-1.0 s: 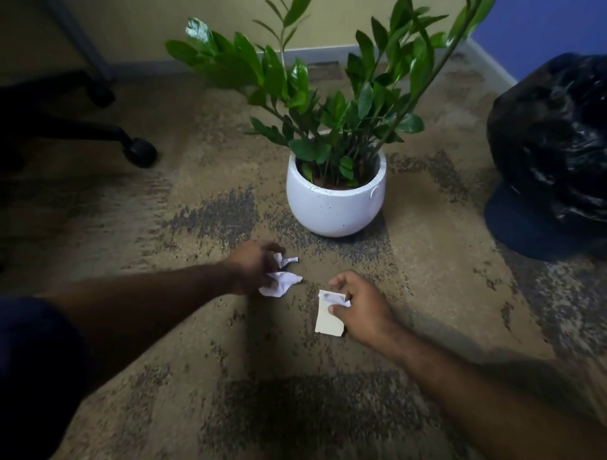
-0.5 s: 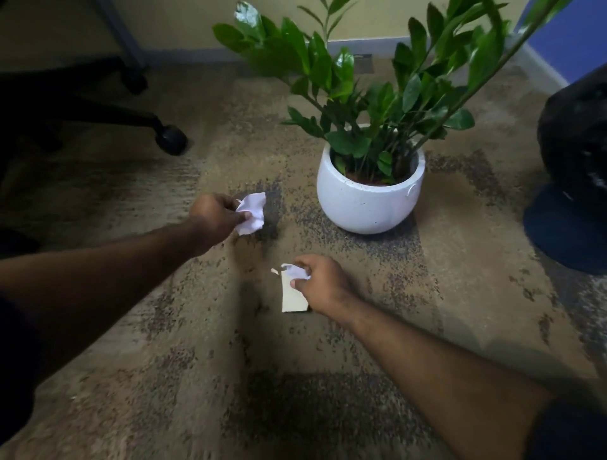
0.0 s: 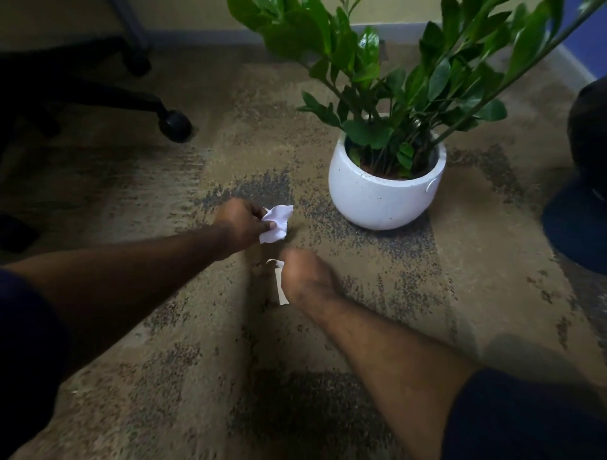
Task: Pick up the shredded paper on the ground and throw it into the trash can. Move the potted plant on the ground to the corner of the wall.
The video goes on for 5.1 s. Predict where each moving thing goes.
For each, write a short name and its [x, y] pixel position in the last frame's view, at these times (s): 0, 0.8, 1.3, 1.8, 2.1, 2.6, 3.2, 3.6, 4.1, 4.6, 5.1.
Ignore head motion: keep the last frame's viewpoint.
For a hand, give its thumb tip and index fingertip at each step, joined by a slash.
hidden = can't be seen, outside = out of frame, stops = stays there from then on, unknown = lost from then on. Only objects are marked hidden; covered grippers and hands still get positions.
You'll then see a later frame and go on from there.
crumpled white paper: [276, 224] [407, 246] outside outside outside hidden hidden hidden hidden hidden hidden
bunch of cream and white paper scraps: [282, 282] [529, 264] outside outside hidden hidden hidden hidden hidden hidden hidden
green plant in a white pot: [388, 161] [388, 161] [388, 161] [388, 161] [388, 161] [388, 161] [388, 161] [388, 161] [394, 154] [441, 138] hidden
left hand: [274, 224]/[267, 221] [401, 245]/[391, 247] outside outside outside outside [393, 254]/[377, 262] [359, 194]/[316, 183] [380, 154]/[349, 141] [409, 164]/[388, 147] unknown
right hand: [285, 261]/[285, 261] [514, 247]/[499, 238] outside outside outside outside [576, 216]/[569, 206] [478, 221]/[477, 194] [409, 166]/[425, 159] [465, 165]/[482, 135] unknown

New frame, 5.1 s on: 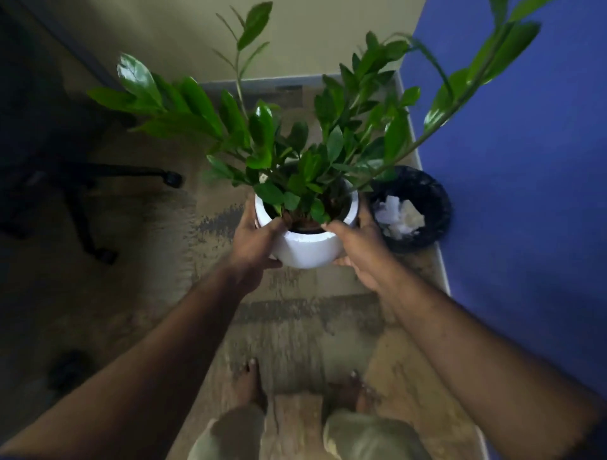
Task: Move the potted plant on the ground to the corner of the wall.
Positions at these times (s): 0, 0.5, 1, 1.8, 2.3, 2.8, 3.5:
green plant in a white pot: [306, 200] [358, 9] outside [369, 37] [365, 72] [368, 49] [368, 49]
left hand: [291, 216]/[271, 190] [329, 61]/[295, 23] outside unknown
right hand: [322, 221]/[342, 186] [373, 86]/[410, 38] outside [369, 63]/[381, 65] [370, 99]/[373, 103] [351, 94]/[366, 96] outside

